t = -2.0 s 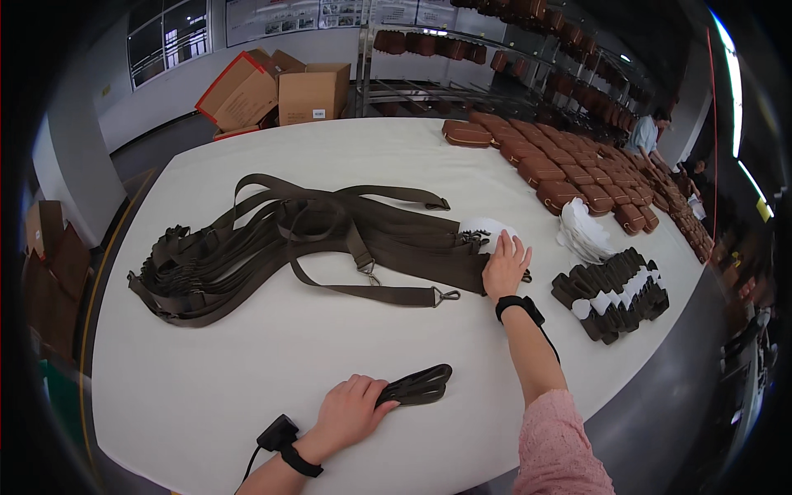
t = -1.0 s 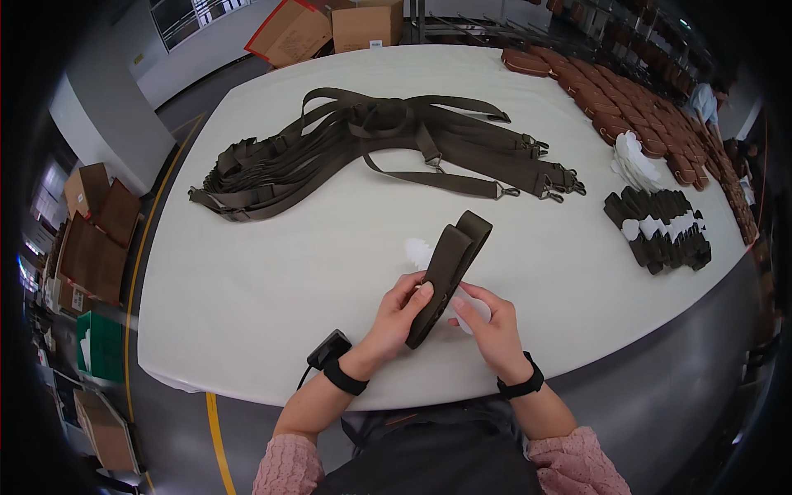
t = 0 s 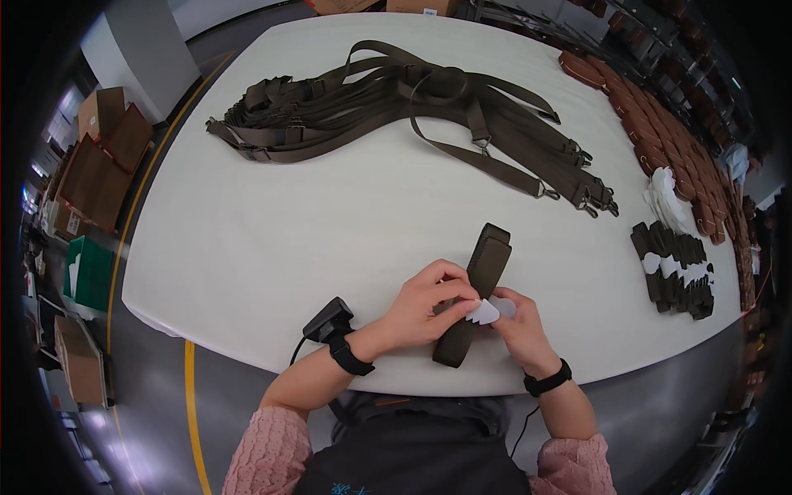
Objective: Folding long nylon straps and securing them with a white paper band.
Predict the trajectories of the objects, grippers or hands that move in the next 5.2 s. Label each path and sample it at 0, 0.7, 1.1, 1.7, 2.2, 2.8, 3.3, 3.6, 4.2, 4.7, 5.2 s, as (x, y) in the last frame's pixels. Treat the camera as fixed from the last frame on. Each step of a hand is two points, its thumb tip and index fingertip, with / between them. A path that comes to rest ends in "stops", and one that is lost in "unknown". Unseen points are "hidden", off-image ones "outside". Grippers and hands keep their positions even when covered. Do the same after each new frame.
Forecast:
folded dark olive nylon strap: (474, 297) (470, 302) (475, 301) hidden hidden hidden (463, 317) (476, 311) (476, 318) (505, 292) (580, 278)
white paper band: (488, 311) (486, 306) (486, 304) hidden hidden hidden (479, 315) (483, 317) (479, 324) (491, 310) (582, 284)
left hand: (469, 301)/(473, 292) (478, 297)/(473, 292) (483, 299)/(479, 293) (503, 295)/(496, 288) (503, 294)/(491, 291) (501, 287)/(489, 290) (476, 326)/(464, 321) (470, 330)/(462, 324) (478, 312)/(466, 313) (473, 325)/(478, 299) (468, 331)/(466, 330)
right hand: (481, 305)/(477, 293) (503, 292)/(499, 306) (511, 287)/(505, 301) (502, 299)/(496, 314) (509, 292)/(502, 308) (502, 301)/(493, 309) (494, 317)/(488, 332) (496, 319)/(489, 338) (479, 338)/(469, 349) (495, 334)/(495, 318) (583, 309)/(596, 280)

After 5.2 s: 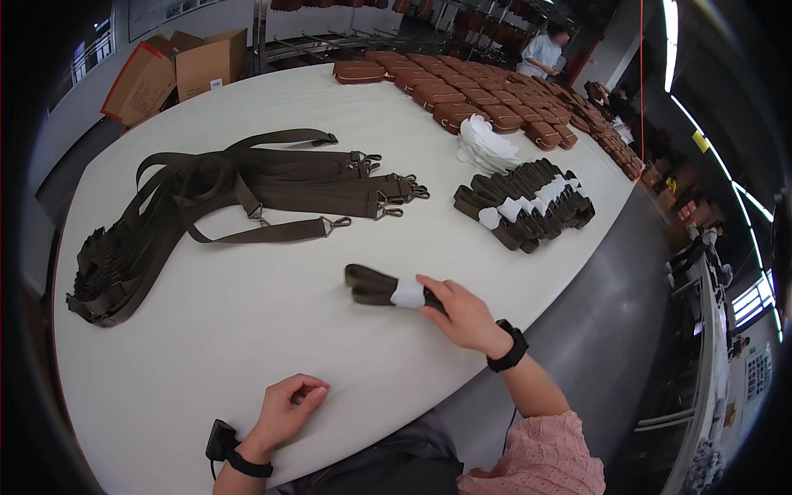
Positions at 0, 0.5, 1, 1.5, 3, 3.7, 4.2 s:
folded dark olive nylon strap: (398, 291) (485, 219) (489, 226) stops
white paper band: (408, 293) (487, 218) stops
left hand: (325, 391)/(327, 389) (321, 389)/(321, 390) (357, 392)/(361, 387) (381, 412)/(378, 394) (333, 353)/(340, 360) (375, 393)/(374, 384) (376, 394)/(384, 393)
right hand: (430, 310)/(428, 277) (487, 241)/(504, 216) (382, 289)/(378, 258) (273, 389)/(267, 379) (296, 465)/(278, 466) (243, 399)/(247, 398) (252, 439)/(249, 437)

